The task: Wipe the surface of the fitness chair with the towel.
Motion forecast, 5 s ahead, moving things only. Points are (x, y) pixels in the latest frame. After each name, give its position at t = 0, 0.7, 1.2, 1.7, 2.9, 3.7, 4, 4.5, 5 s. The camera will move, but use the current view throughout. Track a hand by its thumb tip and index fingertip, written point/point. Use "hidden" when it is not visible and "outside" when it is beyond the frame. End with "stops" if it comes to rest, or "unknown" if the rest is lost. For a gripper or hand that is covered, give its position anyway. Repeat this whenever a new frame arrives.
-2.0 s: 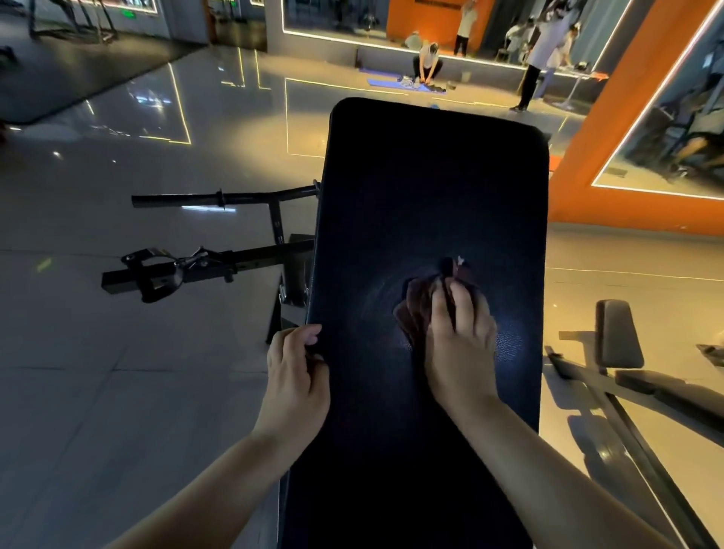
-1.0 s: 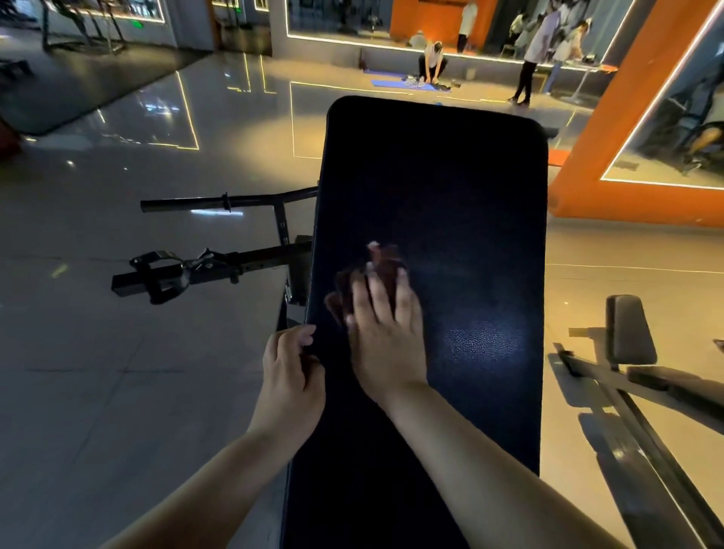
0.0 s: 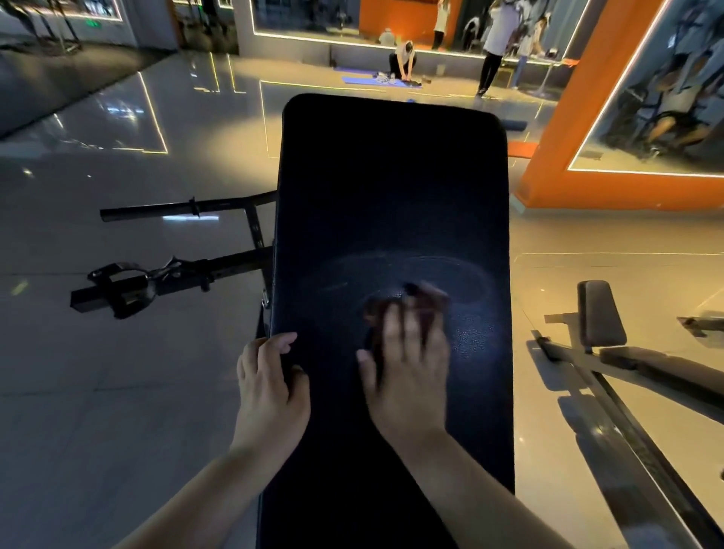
dark brown towel: (402, 315) (398, 275) (369, 263) (373, 275) (482, 328) (425, 279) (464, 288) (475, 287) (430, 264)
left hand: (292, 370)/(296, 334) (292, 365)/(300, 330) (285, 357)/(296, 325) (283, 356)/(293, 324) (292, 362)/(304, 326) (291, 361)/(305, 325) (290, 359)/(303, 325) stops
right hand: (367, 346)/(395, 306) (397, 293)/(409, 260) (361, 280)/(379, 244) (363, 292)/(375, 255) (474, 341)/(485, 305) (410, 298)/(425, 265) (466, 292)/(482, 268) (467, 289)/(488, 265) (412, 279)/(430, 250)

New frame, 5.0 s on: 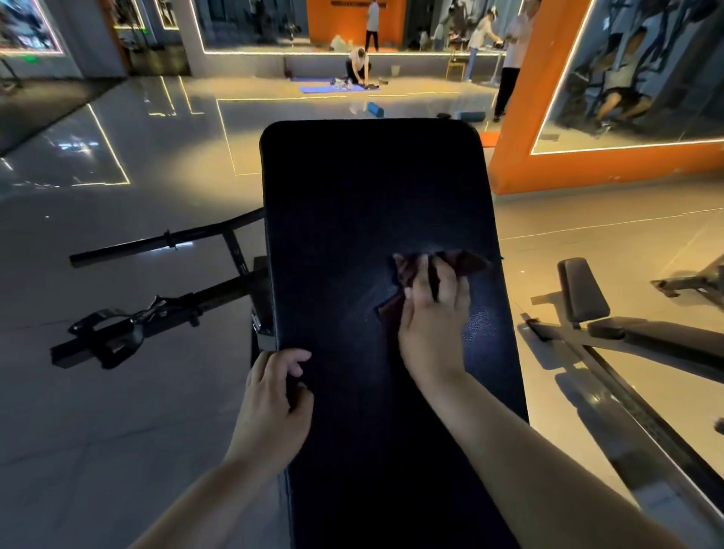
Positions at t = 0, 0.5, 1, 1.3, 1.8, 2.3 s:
dark brown towel: (428, 275) (422, 267) (375, 262) (335, 427) (389, 507) outside
left hand: (299, 388)/(313, 357) (299, 384)/(315, 362) (283, 393)/(304, 367) (267, 402)/(282, 381) (338, 472)/(358, 444) (359, 506)/(379, 475)
right hand: (412, 293)/(425, 262) (409, 291)/(414, 255) (368, 285)/(374, 246) (368, 464)/(330, 426) (417, 536)/(387, 496) outside

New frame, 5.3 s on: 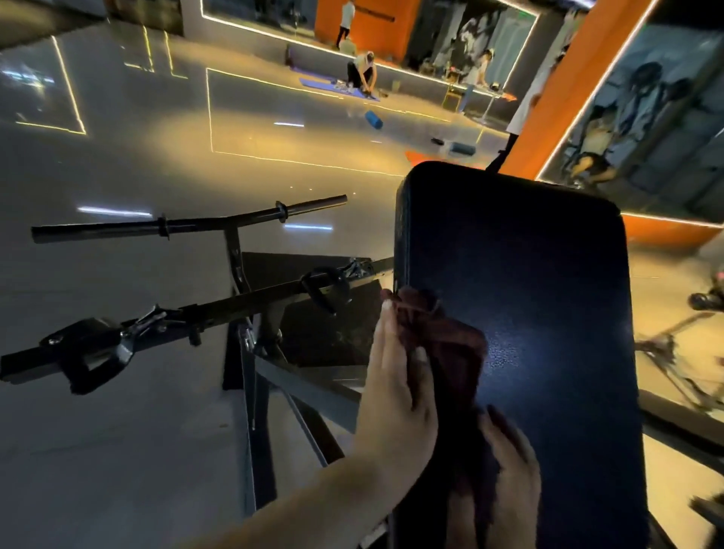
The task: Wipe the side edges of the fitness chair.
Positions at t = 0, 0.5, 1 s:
dark brown towel: (445, 357) (443, 334) (441, 311)

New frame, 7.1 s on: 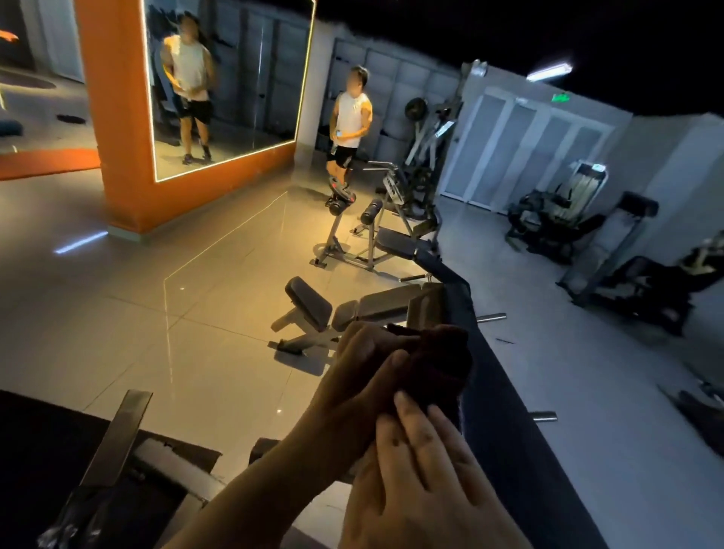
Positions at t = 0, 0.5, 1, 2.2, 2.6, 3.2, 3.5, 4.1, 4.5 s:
dark brown towel: hidden (430, 361) (434, 359) (431, 311) (413, 364) (418, 334) (417, 326) (417, 540) (398, 519)

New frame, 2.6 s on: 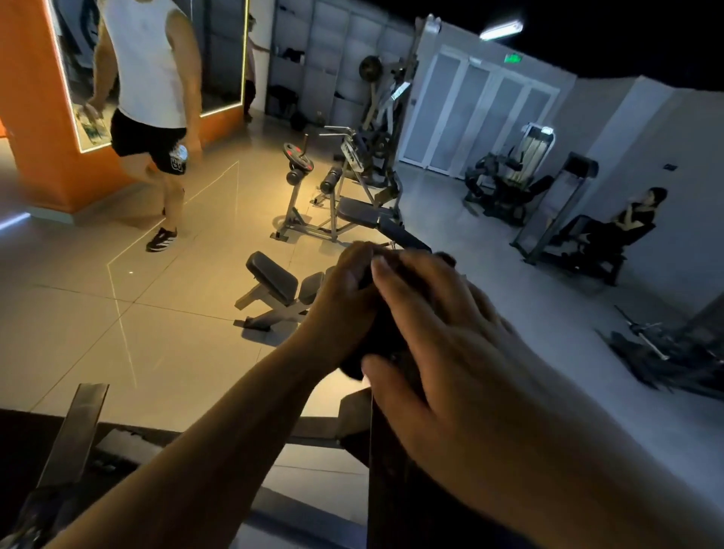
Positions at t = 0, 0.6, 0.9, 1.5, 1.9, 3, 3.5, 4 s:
dark brown towel: (387, 328) (389, 299) (387, 291) (401, 496) (382, 480) outside (392, 299) (393, 329)
left hand: (403, 291)/(404, 281) (363, 287)/(357, 259) (342, 296)/(354, 271) (340, 355)/(361, 326) (325, 399)/(359, 364) (317, 479)/(340, 409) (281, 452)/(311, 378) (312, 458)/(341, 389)
right hand: (360, 355)/(366, 248) (369, 282)/(370, 263) (372, 267)/(366, 263) (347, 434)/(325, 432) (360, 413)/(345, 406) (356, 483)/(303, 439) (380, 264)/(363, 256) (385, 297)/(351, 306)

